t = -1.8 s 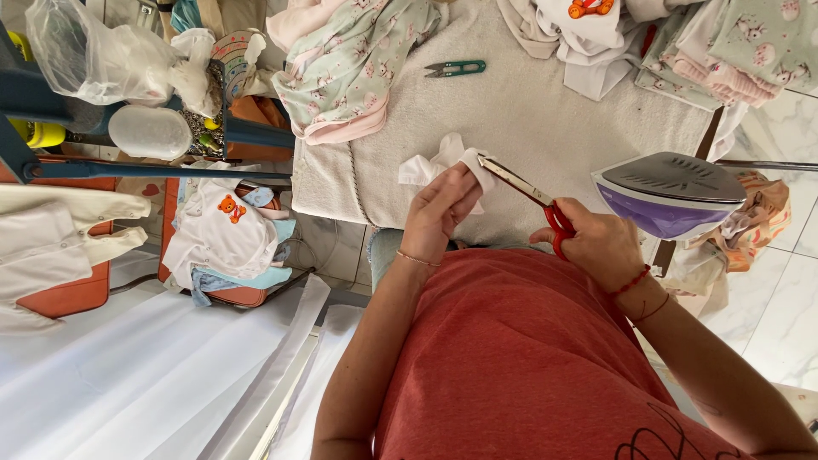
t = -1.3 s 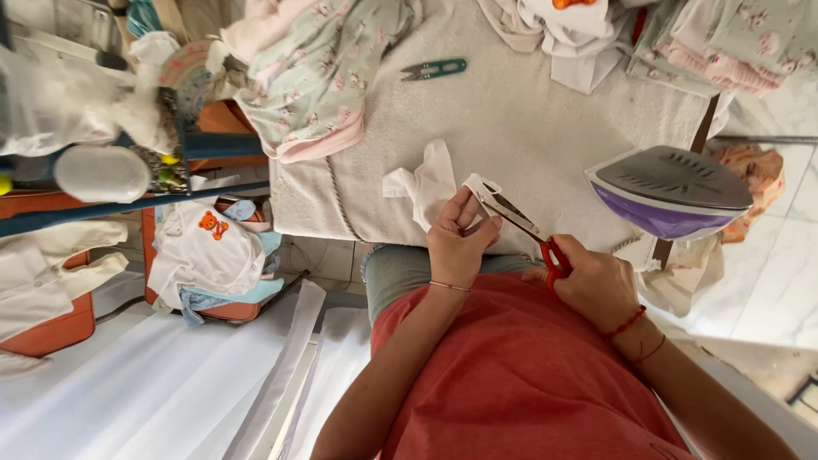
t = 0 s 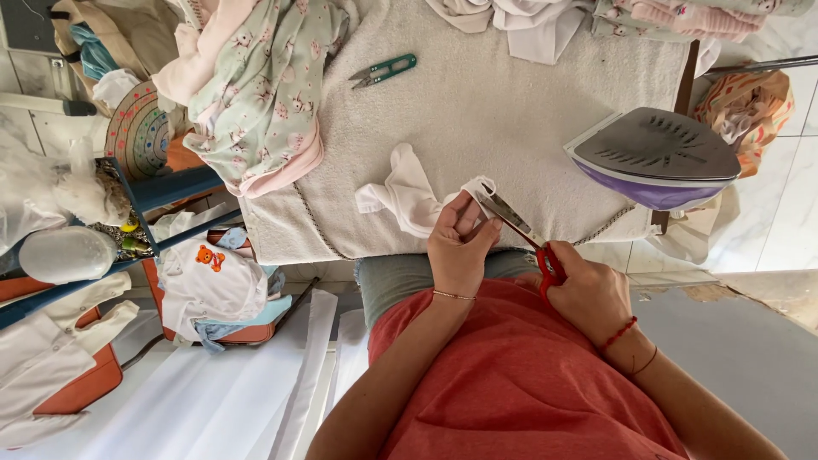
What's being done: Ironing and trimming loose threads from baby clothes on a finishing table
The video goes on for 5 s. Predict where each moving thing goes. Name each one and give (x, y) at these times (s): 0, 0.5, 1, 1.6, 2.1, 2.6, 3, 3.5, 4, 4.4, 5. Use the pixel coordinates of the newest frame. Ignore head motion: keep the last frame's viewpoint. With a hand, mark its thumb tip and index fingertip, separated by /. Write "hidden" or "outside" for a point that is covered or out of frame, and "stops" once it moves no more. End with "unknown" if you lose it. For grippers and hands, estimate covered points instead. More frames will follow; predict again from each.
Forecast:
red-handled scissors: (527, 238) (521, 231) (568, 218) (505, 219) (564, 274) (483, 215) (505, 214) (503, 226) (478, 233) (472, 197) (428, 223)
green thread snips: (385, 70) (385, 70) (385, 70) (385, 70) (385, 70) (385, 70) (385, 70) (385, 70) (385, 70) (385, 70) (381, 90)
white baby pants: (409, 193) (407, 194) (409, 196) (397, 218) (395, 216) (420, 226) (446, 191) (364, 160) (367, 163) (371, 172) (369, 272)
left hand: (500, 220)/(474, 190) (494, 218)/(469, 190) (479, 221)/(462, 198) (349, 240)/(346, 226) (365, 217)/(366, 200) (374, 219)/(360, 201) (459, 244)/(419, 182) (418, 219)/(412, 211) (395, 199)/(392, 194) (399, 153)/(397, 157) (357, 316)/(347, 298)
right hand: (529, 275)/(549, 253) (517, 266)/(539, 248) (521, 241)/(558, 232) (528, 231)/(534, 214) (555, 283)/(578, 268) (449, 229)/(473, 201) (463, 225)/(490, 199) (488, 224)/(507, 209) (478, 233)/(493, 214) (499, 216)/(499, 192) (393, 97)/(391, 94)

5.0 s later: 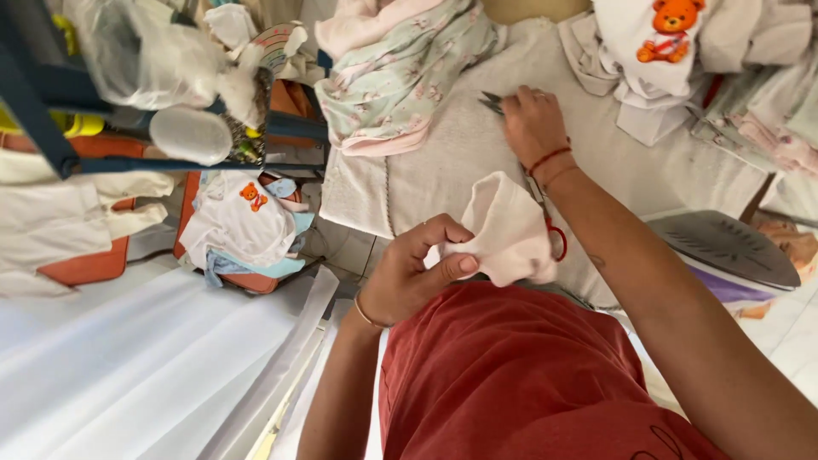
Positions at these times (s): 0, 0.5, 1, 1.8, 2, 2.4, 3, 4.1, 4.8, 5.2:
green thread snips: (498, 103) (558, 265) (457, 346) (396, 371) (408, 370) (412, 368) (570, 162) (579, 161) stops
white baby pants: (504, 230) (420, 246) (400, 338) (339, 365) (340, 359) (348, 359) (438, 211) (463, 178) (472, 195) (476, 201)
left hand: (477, 263)/(471, 245) (456, 289)/(449, 282) (412, 351)/(416, 339) (357, 377)/(369, 362) (363, 376)/(373, 360) (369, 375)/(381, 360) (436, 158)/(428, 111) (477, 237)/(474, 231) (456, 228)/(464, 242) (505, 270)/(487, 257)
right hand: (510, 112)/(510, 109) (554, 280)/(535, 244) (438, 345)/(455, 332) (381, 365)/(400, 358) (392, 361)/(410, 358) (400, 360)/(404, 353) (540, 167)/(567, 171) (469, 247)/(495, 219) (499, 242)/(498, 244) (483, 245)/(503, 273)

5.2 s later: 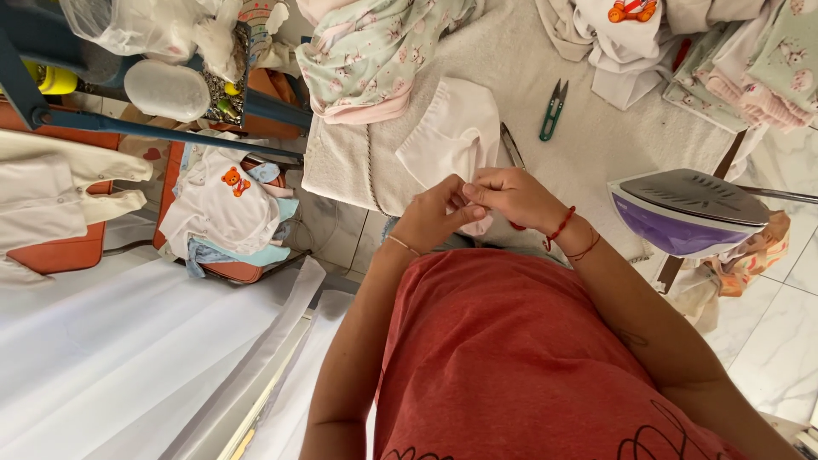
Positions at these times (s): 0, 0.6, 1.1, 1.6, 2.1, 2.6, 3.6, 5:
red-handled scissors: (513, 149) (513, 149) (519, 180) (565, 185) (551, 185) (550, 192) (546, 180) (543, 176)
white baby pants: (454, 143) (464, 168) (457, 153) (465, 145) stops
left hand: (484, 213)/(467, 204) (469, 217)/(482, 217) (456, 185)/(443, 174) (486, 165)/(473, 145) (516, 173)/(501, 150) (504, 166)/(491, 148) (508, 165)/(484, 138) (500, 153)/(484, 136)
right hand: (462, 185)/(482, 214) (456, 178)/(472, 204) (520, 211)/(532, 187) (536, 220)/(547, 208) (535, 230)/(564, 201) (538, 230)/(563, 207) (527, 223)/(555, 200) (527, 218)/(551, 199)

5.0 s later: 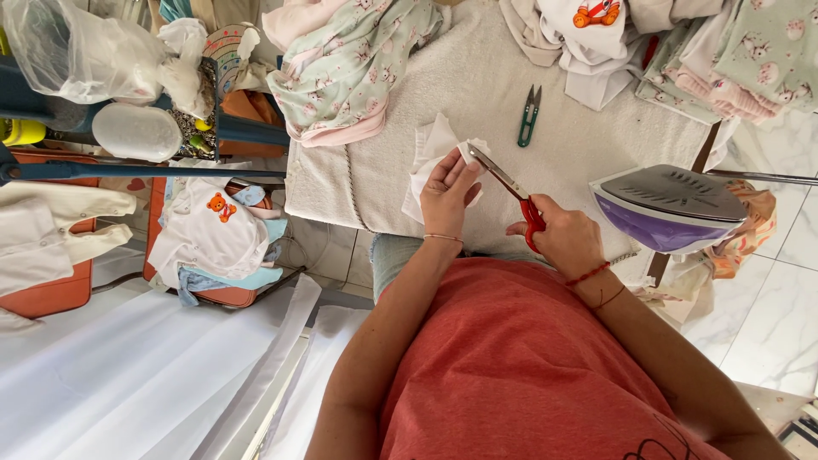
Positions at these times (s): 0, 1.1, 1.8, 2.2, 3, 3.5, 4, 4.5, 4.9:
red-handled scissors: (516, 193) (573, 263) (576, 159) (602, 175) (572, 218) (550, 108) (488, 10) stops
white baby pants: (438, 158) (451, 176) (467, 145) (483, 144) (483, 143) (455, 154) (444, 150) (453, 149) (450, 156)
left hand: (476, 166)/(460, 149) (471, 219)/(469, 221) (477, 192)/(484, 190) (481, 173)/(510, 164) (480, 160)/(519, 161) (454, 226)/(458, 209) (417, 194)/(417, 186) (440, 205)/(447, 191) (436, 215)/(437, 202)
right hand: (510, 227)/(532, 206) (595, 292)/(597, 284) (507, 202)/(530, 202) (532, 226)/(560, 218) (518, 266)/(548, 255) (514, 175)/(530, 152) (462, 114)/(469, 120) (442, 207)/(441, 202) (438, 218)/(439, 211)

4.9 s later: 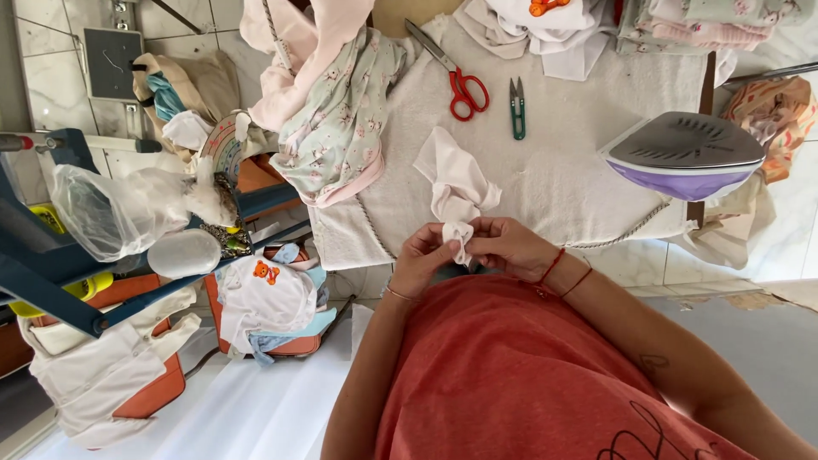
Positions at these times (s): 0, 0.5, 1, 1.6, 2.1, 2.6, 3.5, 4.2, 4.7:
white baby pants: (455, 185) (449, 185) (452, 185) (442, 195) (477, 187) (488, 181) (499, 160) (451, 165) (448, 164)
left hand: (459, 243)/(456, 230) (429, 263)/(432, 250) (439, 167)/(422, 172) (424, 176)/(423, 165) (448, 232)/(416, 195) (551, 140)/(509, 144) (389, 178)/(415, 181) (525, 252)/(516, 232) (511, 234)/(499, 229)
right hand: (461, 245)/(461, 237) (491, 194)/(487, 179) (532, 219)/(533, 218) (512, 114)/(541, 65) (533, 185)/(526, 157) (563, 255)/(558, 245) (651, 224)/(655, 231) (524, 233)/(523, 219) (517, 232)/(524, 223)

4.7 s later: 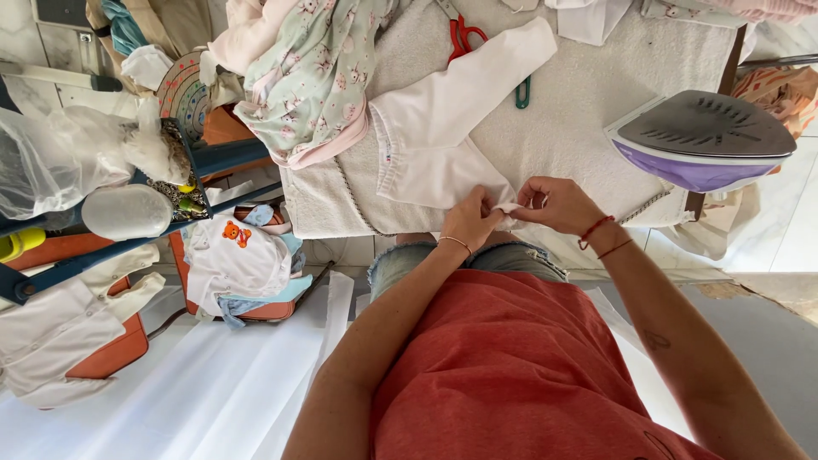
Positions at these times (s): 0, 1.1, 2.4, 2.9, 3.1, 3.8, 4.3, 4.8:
white baby pants: (441, 130) (443, 134) (443, 126) (443, 126) (443, 126) (443, 126) (449, 132) (517, 208)
purple and white iron: (700, 139) (700, 139) (709, 138) (521, 197) (465, 196) (448, 202) (596, 193) (637, 170)
left hand: (504, 214)/(491, 208) (481, 198)/(467, 190) (516, 228)/(524, 189) (392, 173)/(370, 164) (391, 171)/(380, 167) (385, 174)/(379, 167) (406, 123)/(375, 117) (525, 255)/(537, 237)
right hand: (511, 213)/(519, 204) (544, 219)/(558, 189) (679, 176)/(712, 162) (519, 215)/(545, 197) (460, 213)/(493, 200) (442, 223)/(468, 200) (586, 201)/(624, 197) (512, 244)/(512, 222)

